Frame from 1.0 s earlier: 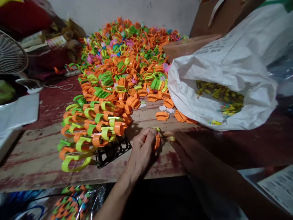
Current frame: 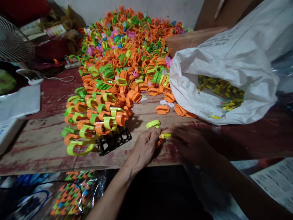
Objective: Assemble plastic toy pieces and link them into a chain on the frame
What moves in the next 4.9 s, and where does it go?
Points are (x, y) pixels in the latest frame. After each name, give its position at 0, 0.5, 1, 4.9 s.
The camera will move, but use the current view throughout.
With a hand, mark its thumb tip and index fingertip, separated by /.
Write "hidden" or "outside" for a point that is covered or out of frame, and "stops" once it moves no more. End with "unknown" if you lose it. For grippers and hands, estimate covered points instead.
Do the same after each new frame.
lime-yellow toy watch: (153, 124) (153, 124) (153, 124) (152, 139)
left hand: (161, 127)/(158, 141) (174, 134)/(168, 142) (111, 165)/(112, 141) (155, 135)/(160, 138)
right hand: (169, 137)/(163, 137) (177, 137)/(169, 141) unknown

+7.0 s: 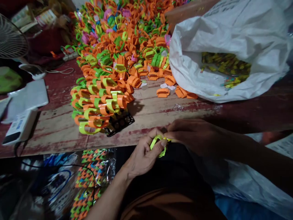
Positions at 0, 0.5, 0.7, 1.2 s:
lime-yellow toy watch: (158, 145) (154, 129) (155, 124) (126, 122)
left hand: (169, 140)/(164, 146) (140, 135)/(135, 120) (93, 127)/(89, 108) (94, 126)/(91, 107)
right hand: (173, 135)/(168, 132) (166, 125)/(161, 127) (152, 126)/(149, 129) (121, 125)/(120, 125)

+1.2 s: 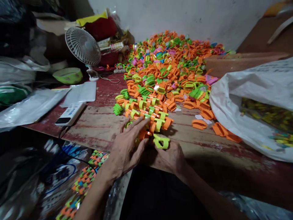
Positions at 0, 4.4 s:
left hand: (144, 139)/(150, 122) (211, 153)/(210, 154)

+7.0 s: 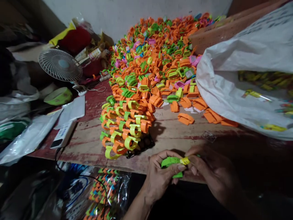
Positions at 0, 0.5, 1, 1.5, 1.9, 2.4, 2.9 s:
green toy watch: (172, 165) (186, 167) (175, 132) (165, 123) (179, 127) (187, 151) (185, 151)
small yellow wrapped stick: (185, 161) (188, 162) (174, 130) (167, 125) (178, 131) (174, 133) (173, 135)
orange toy watch: hidden hidden (202, 102) (185, 100) (191, 128) (190, 133) (187, 133)
left hand: (188, 164)/(183, 164) (205, 178)/(198, 162) (195, 130)/(191, 130) (181, 116)/(177, 113) (198, 128)/(193, 123) (194, 130)/(189, 126) (196, 134)/(191, 132)
right hand: (190, 154)/(188, 163) (189, 154)/(190, 161) (207, 113)/(200, 117) (190, 104)/(190, 106) (200, 130)/(194, 133) (252, 95)/(242, 95) unknown

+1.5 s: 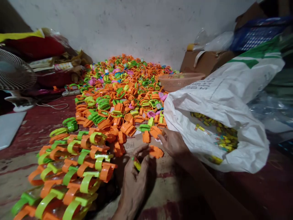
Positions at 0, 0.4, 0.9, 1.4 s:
green toy watch: (136, 163) (149, 169) (157, 206) (154, 206)
small yellow wrapped stick: (137, 165) (148, 174) (143, 180) (143, 183)
orange toy watch: (156, 132) (160, 170) (159, 179) (156, 180)
left hand: (151, 155)/(148, 148) (167, 172)/(162, 161) (163, 175)/(159, 166) (165, 179)/(161, 174)
right hand: (160, 136)/(160, 138) (168, 172)/(163, 174) (200, 130)/(195, 129) unknown

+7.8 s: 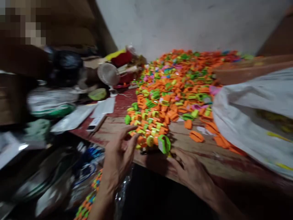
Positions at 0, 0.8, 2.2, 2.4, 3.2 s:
green toy watch: (164, 144) (175, 145) hidden hidden (164, 139)
left hand: (143, 136)/(143, 129) (156, 138)/(160, 129) (168, 133)/(167, 129) (168, 133)/(167, 125) (132, 113)/(133, 109)
right hand: (170, 157)/(168, 158) (170, 147)/(169, 149) (163, 147)/(160, 142) unknown

